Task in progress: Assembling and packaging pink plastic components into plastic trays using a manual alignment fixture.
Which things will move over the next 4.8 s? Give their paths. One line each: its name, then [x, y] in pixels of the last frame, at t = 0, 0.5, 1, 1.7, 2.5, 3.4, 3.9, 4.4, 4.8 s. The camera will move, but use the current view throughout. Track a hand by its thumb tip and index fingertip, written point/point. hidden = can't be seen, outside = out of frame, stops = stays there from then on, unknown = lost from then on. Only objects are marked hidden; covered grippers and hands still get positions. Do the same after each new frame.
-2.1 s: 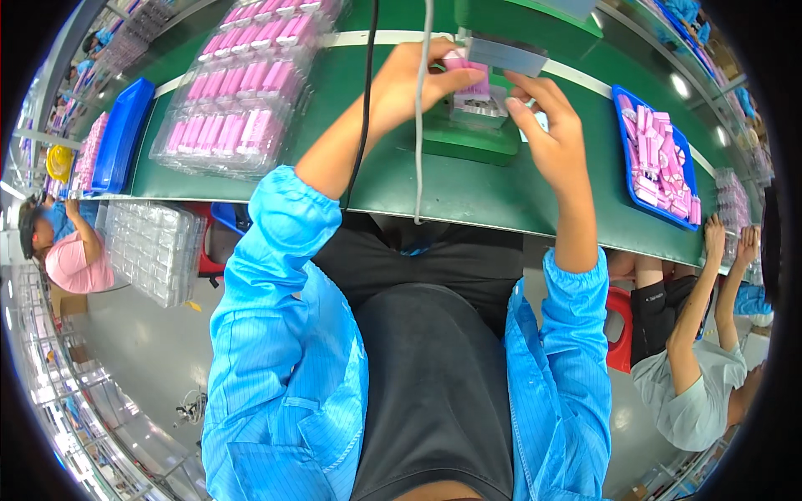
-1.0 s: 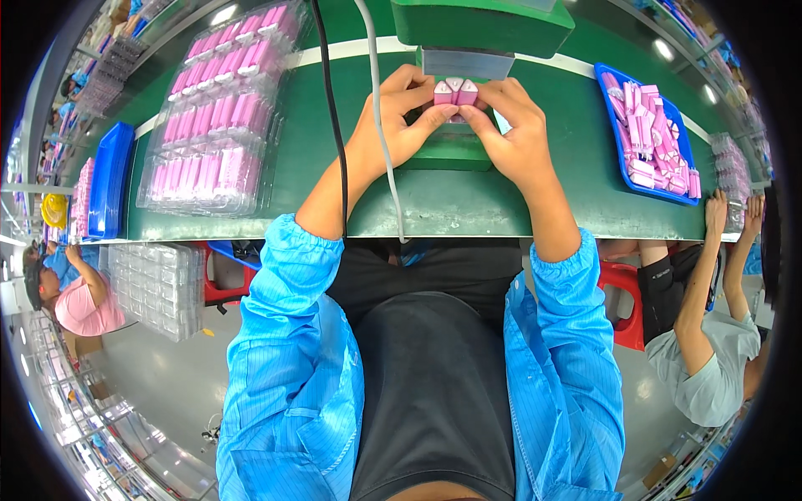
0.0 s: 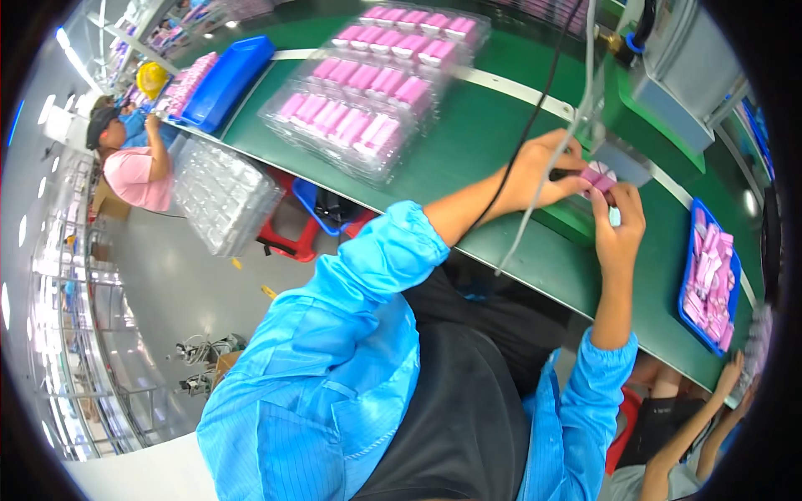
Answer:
bunch of pink plastic components: [598, 179] [577, 175] [585, 162] [730, 250] hidden hidden hidden hidden hidden
bunch of pink plastic components: hidden hidden hidden hidden [432, 54] [584, 160] [585, 169] [580, 165] [579, 164]
left hand: [575, 186]/[571, 168] [568, 179]/[573, 164] [572, 173]/[574, 154] [389, 48]/[381, 39] [416, 62]/[399, 55] [589, 184]/[586, 165] [573, 179]/[576, 161] [570, 180]/[569, 162] [569, 178]/[570, 161]
right hand: [586, 186]/[592, 178] [579, 186]/[585, 176] [583, 179]/[590, 165] [720, 249]/[733, 242] outside [593, 182]/[598, 159] [586, 185]/[592, 171] stops

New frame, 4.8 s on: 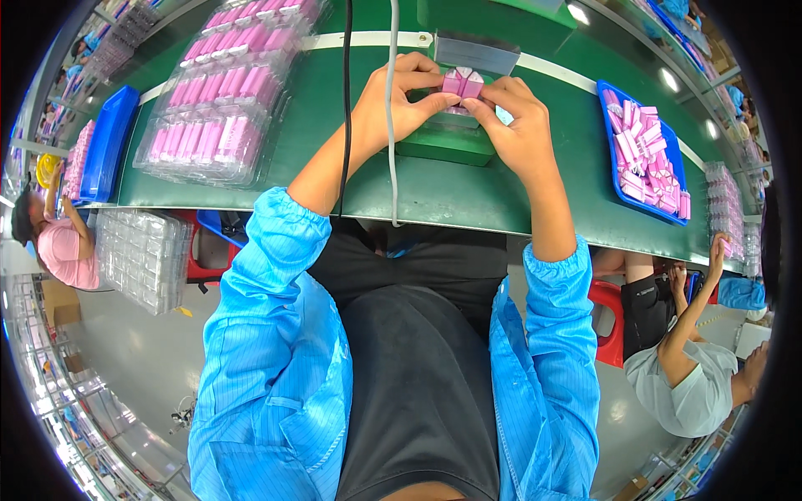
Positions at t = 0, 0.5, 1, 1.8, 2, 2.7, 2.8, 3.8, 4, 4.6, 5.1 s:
bunch of pink plastic components: [462, 85] [466, 88] [466, 88] [466, 86] [487, 81] hidden hidden hidden hidden hidden hidden
bunch of pink plastic components: hidden hidden hidden hidden hidden hidden hidden [256, 2] [375, 50] [447, 86] [460, 86]
left hand: [454, 103]/[451, 85] [454, 105]/[453, 86] [456, 104]/[456, 86] [457, 101]/[453, 83] [474, 97]/[462, 73] [215, 29]/[211, 23] [228, 33]/[223, 28] [254, 20]/[243, 19] [382, 57]/[378, 54] [451, 103]/[452, 87] [450, 96]/[446, 79]
right hand: [470, 106]/[475, 92] [473, 108]/[475, 90] [472, 108]/[474, 92] [471, 105]/[475, 92] [482, 95]/[490, 84] [671, 159]/[678, 158] [670, 180]/[679, 177] [518, 239]/[579, 238] [528, 241]/[580, 215] [470, 111]/[476, 82] [466, 104]/[471, 87]

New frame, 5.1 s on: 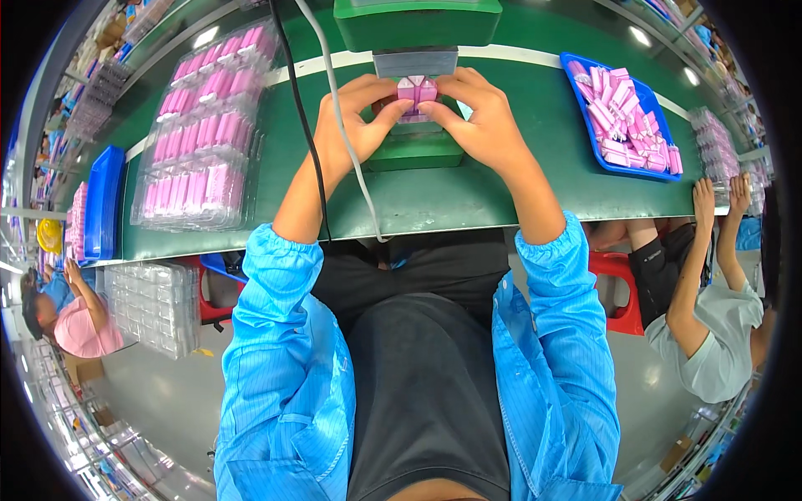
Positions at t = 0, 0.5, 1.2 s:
bunch of pink plastic components: [416, 93] [417, 95] [420, 112]

